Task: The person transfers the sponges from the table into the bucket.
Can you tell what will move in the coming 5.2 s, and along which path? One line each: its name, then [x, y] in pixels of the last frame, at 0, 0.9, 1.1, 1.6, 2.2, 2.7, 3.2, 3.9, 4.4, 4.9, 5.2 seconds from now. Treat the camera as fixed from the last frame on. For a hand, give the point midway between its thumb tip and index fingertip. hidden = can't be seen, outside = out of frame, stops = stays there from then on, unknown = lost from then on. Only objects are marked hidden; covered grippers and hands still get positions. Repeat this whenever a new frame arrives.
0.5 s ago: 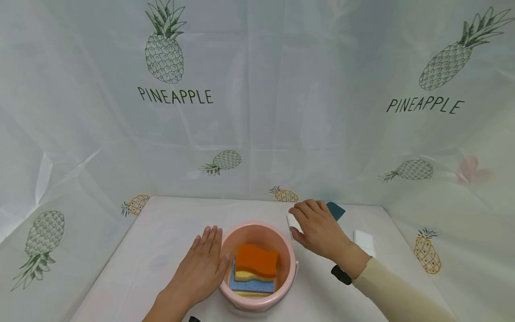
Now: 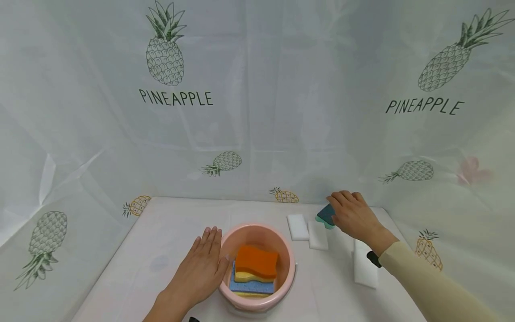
dark teal sponge: [327, 215] [329, 215] [328, 215] [328, 216] [337, 214] [337, 213] [329, 210] [300, 206] [269, 223] [257, 242] [254, 248]
right hand: [335, 212] [343, 211] [340, 212] [340, 214] [349, 217] [349, 219] [341, 216] [310, 212] [278, 229] [263, 247] [259, 251]

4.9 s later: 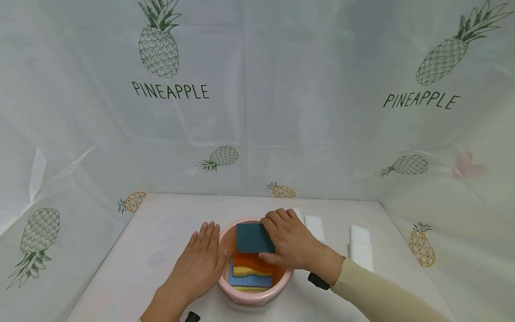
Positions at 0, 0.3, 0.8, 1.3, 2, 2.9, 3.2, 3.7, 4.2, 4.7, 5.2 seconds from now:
white sponge: [361, 256] [361, 256] [361, 256] [361, 256] [361, 256] [361, 256] [361, 256] [361, 256] [362, 258] [359, 253] [352, 246]
right hand: [261, 242] [257, 247] [256, 248] [257, 247] [257, 247] [322, 221] [354, 233] [369, 265] [370, 278] [373, 271] [369, 259]

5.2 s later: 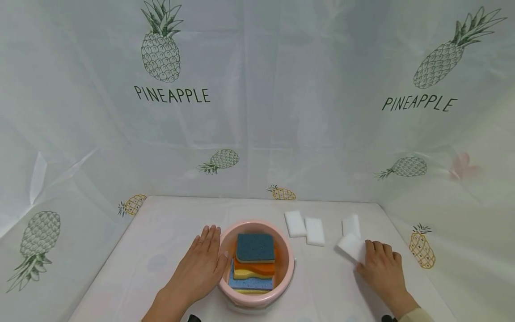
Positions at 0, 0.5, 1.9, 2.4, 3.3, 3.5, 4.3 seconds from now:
white sponge: [352, 248] [338, 246] [309, 224] [280, 226] [252, 260] [251, 262] [250, 267]
right hand: [369, 261] [355, 253] [325, 230] [293, 233] [262, 265] [262, 267] [260, 272]

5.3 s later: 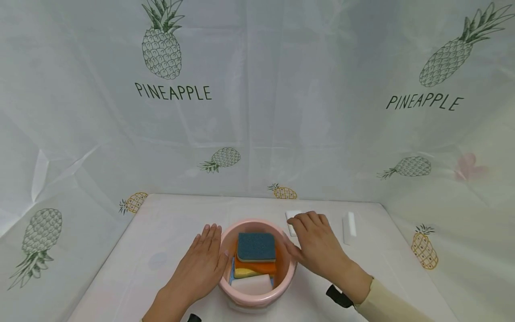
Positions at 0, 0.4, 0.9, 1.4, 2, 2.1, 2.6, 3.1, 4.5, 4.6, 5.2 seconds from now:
white sponge: [349, 227] [349, 225] [349, 223] [358, 232] [359, 232] [359, 232] [359, 231] [349, 225] [287, 222] [281, 226] [258, 259]
right hand: [289, 235] [331, 223] [353, 235] [368, 237] [368, 246] [368, 247] [366, 246] [362, 241] [302, 229] [295, 234] [271, 263]

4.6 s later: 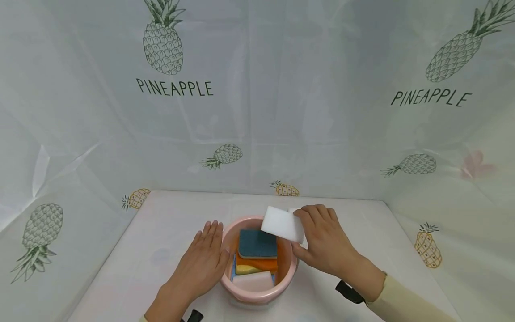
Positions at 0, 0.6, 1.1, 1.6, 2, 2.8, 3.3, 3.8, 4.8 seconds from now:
white sponge: [282, 224] [259, 256] [255, 264] [254, 276] stops
white sponge: [318, 228] [318, 228] [318, 228] [318, 228] [318, 228] [318, 228] [317, 228] [322, 226] [330, 223]
right hand: [297, 232] [272, 261] [267, 270] [267, 270] [272, 263] [323, 223] [319, 235] [330, 240] [344, 237]

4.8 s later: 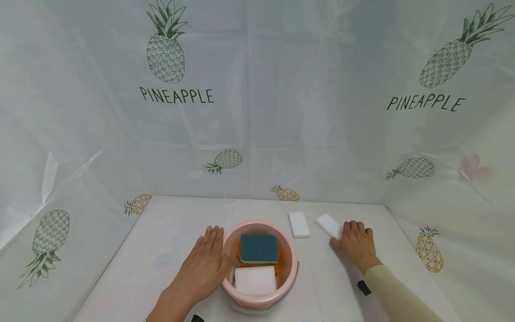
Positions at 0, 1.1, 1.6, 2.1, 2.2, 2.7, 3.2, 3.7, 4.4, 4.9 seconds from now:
white sponge: [330, 226] [325, 220] [316, 218] [299, 213] [292, 214] [265, 231] [257, 242] stops
right hand: [345, 240] [341, 231] [332, 226] [314, 220] [308, 221] [280, 236] [271, 244] [268, 245] [292, 219] [307, 222]

